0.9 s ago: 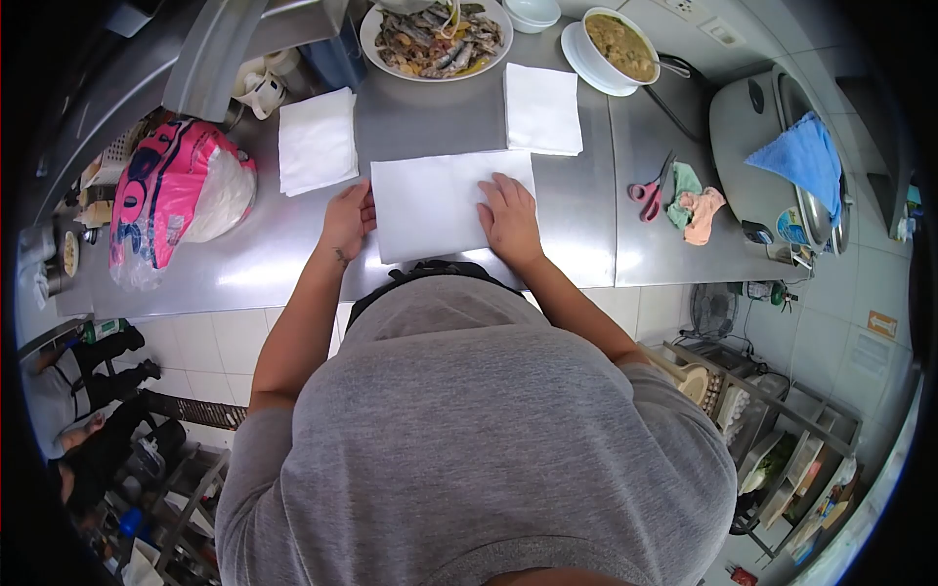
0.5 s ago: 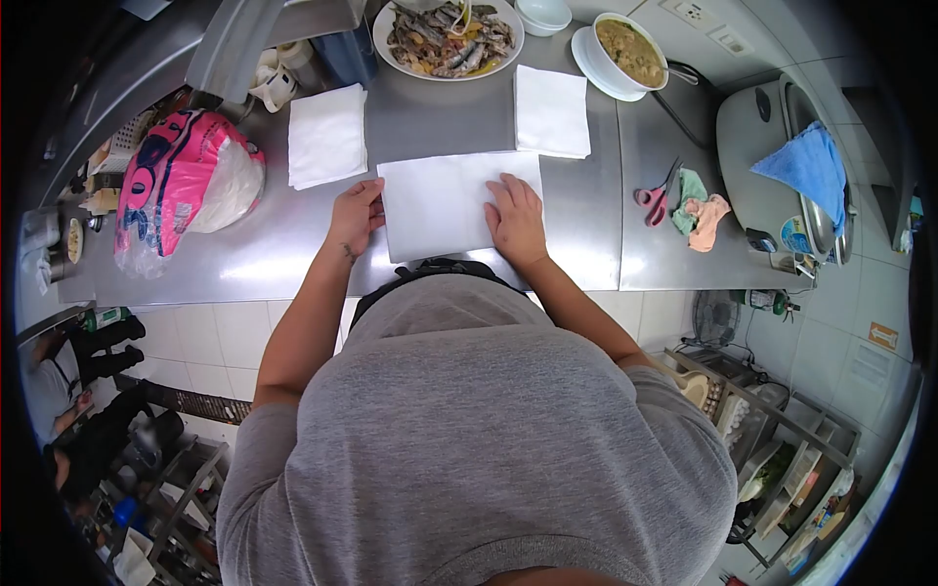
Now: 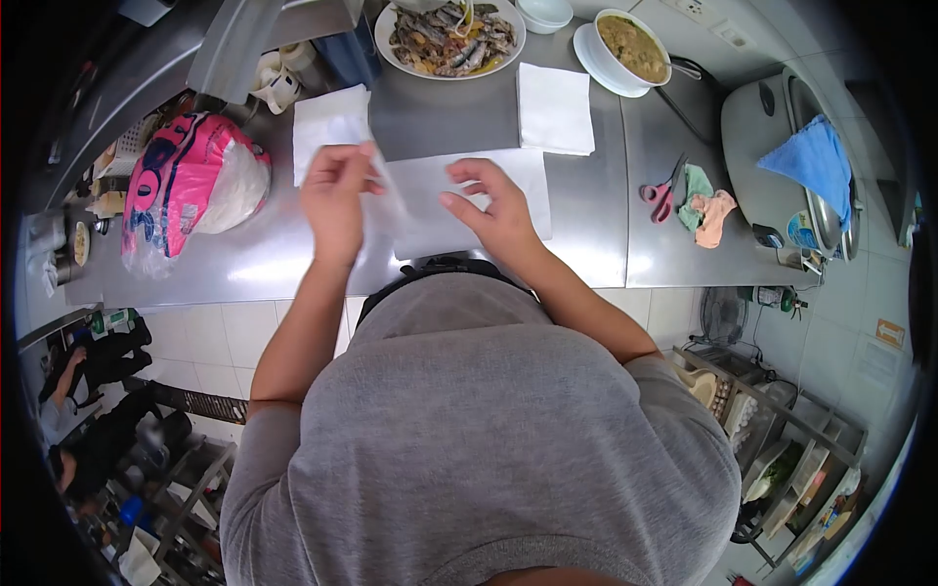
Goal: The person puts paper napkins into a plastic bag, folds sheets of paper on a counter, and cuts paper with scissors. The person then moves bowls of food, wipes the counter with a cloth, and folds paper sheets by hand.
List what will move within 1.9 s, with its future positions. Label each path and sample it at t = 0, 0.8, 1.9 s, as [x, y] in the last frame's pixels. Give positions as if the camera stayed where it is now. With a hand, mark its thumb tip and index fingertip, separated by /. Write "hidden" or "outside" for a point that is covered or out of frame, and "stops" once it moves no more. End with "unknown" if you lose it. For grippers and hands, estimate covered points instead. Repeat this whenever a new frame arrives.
white paper napkin: [384, 186] [460, 218] [467, 203]
left hand: [366, 149]/[366, 155] [450, 175]/[448, 161] [406, 190]/[404, 191]
right hand: [448, 200]/[456, 172] [461, 189]/[465, 171] [536, 181]/[545, 165]

